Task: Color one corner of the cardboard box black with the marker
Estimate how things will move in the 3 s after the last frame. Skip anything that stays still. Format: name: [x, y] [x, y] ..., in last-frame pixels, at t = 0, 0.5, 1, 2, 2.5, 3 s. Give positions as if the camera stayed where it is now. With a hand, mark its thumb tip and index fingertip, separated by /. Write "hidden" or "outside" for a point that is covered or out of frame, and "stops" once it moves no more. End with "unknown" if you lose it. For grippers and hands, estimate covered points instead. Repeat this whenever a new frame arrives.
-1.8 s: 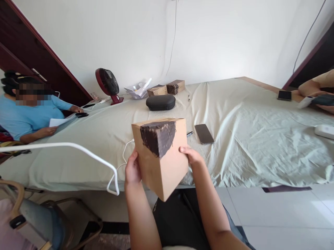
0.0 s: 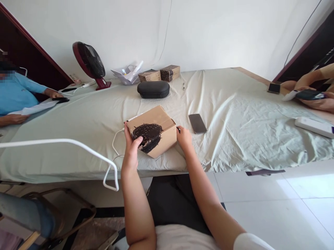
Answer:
cardboard box with blackened corners: [152, 132] [155, 132] [154, 132] [161, 130] [166, 129] [150, 132]
black marker: [177, 128] [181, 125] [186, 138] stops
black smartphone: [197, 124] [197, 124] [196, 121] [144, 164] [146, 162] [198, 126]
right hand: [177, 129]/[176, 129] [181, 127]/[180, 129] [192, 126]/[202, 119] [153, 133]/[128, 141] [155, 135]/[132, 144] [202, 117]/[193, 119]

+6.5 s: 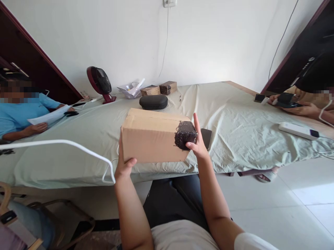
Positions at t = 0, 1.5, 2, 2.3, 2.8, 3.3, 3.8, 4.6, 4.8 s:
cardboard box with blackened corners: [158, 136] hidden [165, 144] [162, 140] [162, 134] [163, 126] [162, 126] [169, 124] [170, 124]
black marker: [174, 135] [174, 135] [174, 135] [174, 135] [174, 135] [174, 135] [176, 127] [174, 129] [176, 130]

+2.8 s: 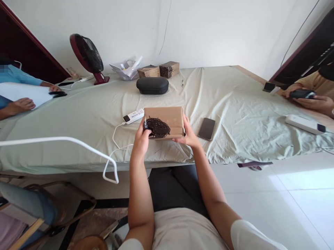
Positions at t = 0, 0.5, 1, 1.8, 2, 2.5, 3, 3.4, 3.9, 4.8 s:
cardboard box with blackened corners: [163, 123] [163, 114] [162, 113] [170, 112] [172, 112] [172, 112] [171, 113] [170, 114] [169, 113] [163, 109]
black marker: hidden [182, 131] [183, 118] [186, 122] [187, 123] [193, 125] [182, 87] [170, 85] [180, 90] [185, 125]
left hand: [150, 129]/[148, 115] [162, 124]/[147, 105] [160, 122]/[152, 108] [160, 121]/[159, 112] [162, 122]/[160, 111] [167, 126]/[159, 112] unknown
right hand: [171, 141]/[178, 112] [179, 117]/[180, 112] [182, 119]/[181, 120] [186, 122]/[186, 115] [184, 123]/[185, 117] [193, 117]/[191, 117] [173, 78]/[168, 87] [160, 90]/[164, 92] [168, 85]/[172, 90] [188, 130]/[185, 126]

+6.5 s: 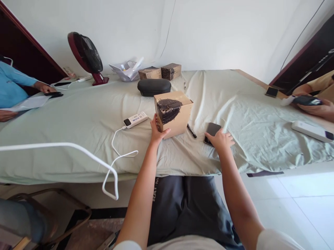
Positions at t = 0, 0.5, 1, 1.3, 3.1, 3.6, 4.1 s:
cardboard box with blackened corners: [173, 114] [174, 116] [175, 115] [175, 115] [170, 115] [167, 114] [180, 118]
black smartphone: [212, 133] [212, 131] [209, 130] [215, 127] [204, 125] [209, 136] [230, 135]
left hand: [170, 130]/[155, 114] [170, 130]/[156, 114] [171, 130]/[157, 114] [171, 130]/[157, 114] [168, 126]/[156, 115] [166, 127]/[154, 115] [161, 131]/[160, 119]
right hand: [206, 132]/[221, 131] [203, 134]/[221, 130] [202, 130]/[216, 127] [215, 122]/[209, 122] [213, 122]/[201, 122] [208, 129]/[215, 126] [197, 142]/[221, 112]

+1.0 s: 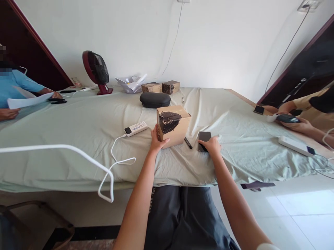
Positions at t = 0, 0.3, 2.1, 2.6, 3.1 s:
cardboard box with blackened corners: [173, 126] [173, 126] [169, 126] [166, 125] [179, 129]
black smartphone: [204, 140] [209, 138] [198, 136] [204, 147] [221, 145]
left hand: [169, 140]/[156, 124] [169, 140]/[156, 124] [166, 136]/[156, 125] [165, 137]/[154, 125] [161, 140]/[160, 129]
right hand: [198, 141]/[211, 138] [209, 134]/[205, 133] [207, 133]/[197, 133] [203, 140]/[210, 138] [193, 150]/[214, 125]

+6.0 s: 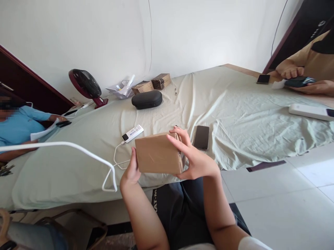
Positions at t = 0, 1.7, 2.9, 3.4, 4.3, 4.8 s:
cardboard box with blackened corners: [159, 153] [164, 145] hidden [152, 142] [152, 140] [151, 139]
black marker: [177, 133] [177, 133] [177, 133] [178, 131] [177, 144] [182, 137]
left hand: [134, 147]/[148, 144] [144, 146]/[148, 138] unknown
right hand: [175, 180]/[168, 133] [181, 139]/[169, 133] [180, 137]/[171, 127] [182, 137]/[179, 135] [175, 138]/[176, 137] [185, 130]/[181, 127]

